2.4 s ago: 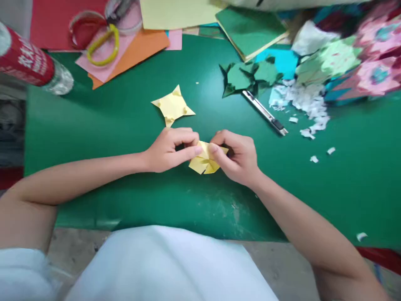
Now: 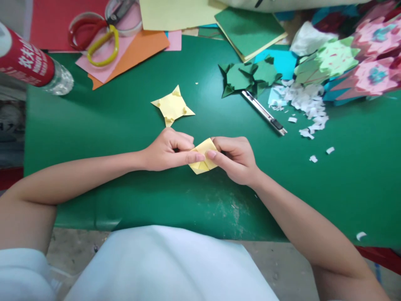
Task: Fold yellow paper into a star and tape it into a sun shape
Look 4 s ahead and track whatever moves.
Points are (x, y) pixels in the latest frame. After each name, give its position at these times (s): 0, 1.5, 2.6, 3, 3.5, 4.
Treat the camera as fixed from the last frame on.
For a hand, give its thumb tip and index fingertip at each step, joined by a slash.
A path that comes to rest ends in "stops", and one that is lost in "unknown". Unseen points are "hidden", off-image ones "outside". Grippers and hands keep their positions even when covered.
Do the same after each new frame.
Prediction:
small folded yellow paper: (203, 156) (202, 150) (206, 146) (202, 149) (200, 163) (205, 152)
left hand: (208, 159)/(171, 157) (205, 155)/(171, 158) (202, 141)/(177, 159) (206, 153)/(192, 159) (202, 160)/(184, 164) (206, 160)/(209, 136)
right hand: (203, 155)/(223, 165) (205, 150)/(229, 160) (215, 139)/(231, 158) (209, 148)/(227, 161) (202, 153)/(210, 160) (207, 138)/(218, 151)

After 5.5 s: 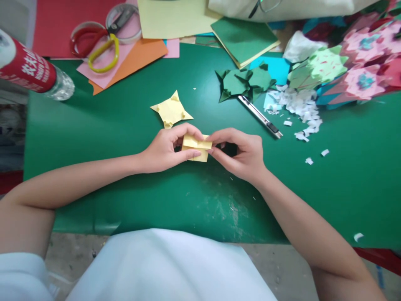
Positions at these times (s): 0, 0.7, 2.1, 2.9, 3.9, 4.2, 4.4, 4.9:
left hand: (203, 154)/(201, 141) (197, 153)/(197, 149) (192, 168)/(198, 155) (190, 167)/(200, 157) (186, 158)/(201, 148) (190, 161)/(199, 153) (188, 159)/(201, 151) (187, 159)/(200, 151)

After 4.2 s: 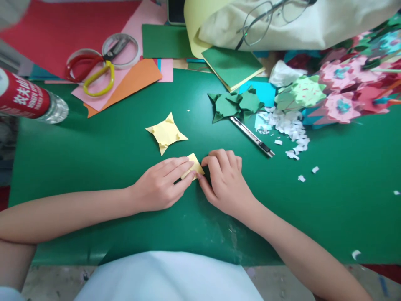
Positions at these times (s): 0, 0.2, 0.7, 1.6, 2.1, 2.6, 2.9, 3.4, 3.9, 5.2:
left hand: (186, 182)/(195, 173) (184, 180)/(197, 171) (182, 180)/(195, 172) (183, 179)/(194, 168) (183, 178)/(193, 169) (184, 179)/(193, 169) (183, 180)/(193, 169) (183, 181)/(193, 170) (188, 185)/(200, 181) (185, 184)/(195, 173)
right hand: (199, 171)/(203, 168) (199, 170)/(202, 165) (202, 165)/(204, 168) (199, 175)/(203, 179) (199, 174)/(199, 175) (199, 173)/(202, 176) (201, 173)/(206, 177) (205, 174)/(211, 181) (201, 172)/(200, 166) (206, 170)/(205, 175)

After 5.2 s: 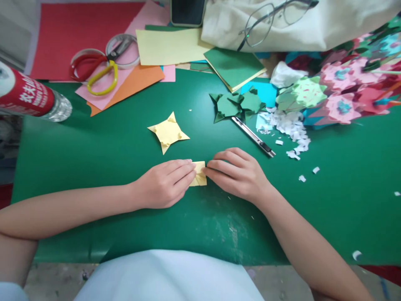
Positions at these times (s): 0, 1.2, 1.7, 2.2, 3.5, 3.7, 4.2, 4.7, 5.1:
right hand: (207, 170)/(207, 174) (202, 167)/(203, 169) (200, 166)/(204, 169) (200, 165)/(204, 169) (200, 165)/(205, 163) (202, 164)/(203, 160) (207, 160)/(207, 159) (203, 164)/(206, 167) (204, 163)/(203, 162)

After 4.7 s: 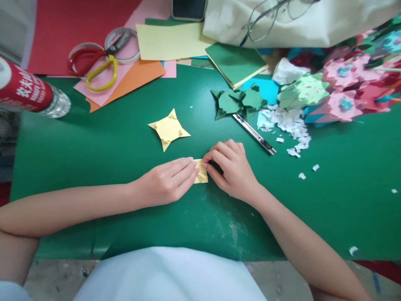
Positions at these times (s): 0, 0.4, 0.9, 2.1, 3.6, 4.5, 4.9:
right hand: (204, 161)/(206, 164) (204, 161)/(204, 160) (201, 164)/(205, 160) (203, 165)/(201, 160) (203, 169)/(203, 166) (202, 168)/(205, 172) (203, 167)/(206, 172)

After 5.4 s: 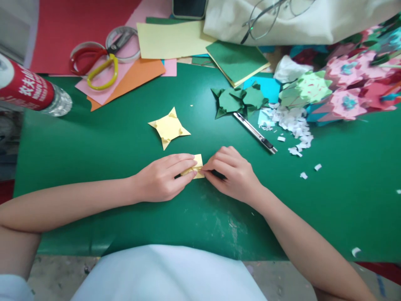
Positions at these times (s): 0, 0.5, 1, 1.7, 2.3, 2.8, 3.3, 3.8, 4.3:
left hand: (191, 176)/(198, 172) (191, 176)/(196, 172) (189, 176)/(196, 170) (189, 177)/(196, 169) (190, 177)/(197, 169) (190, 177)/(196, 169) (189, 176)/(196, 171) (191, 178)/(197, 173) (193, 183)/(201, 180)
right hand: (202, 168)/(205, 172) (202, 177)/(210, 184) (202, 178)/(208, 182) (203, 177)/(208, 179) (201, 174)/(206, 175) (202, 175)/(211, 179) (205, 175)/(213, 179) (204, 183)/(206, 180) (206, 172)/(206, 171)

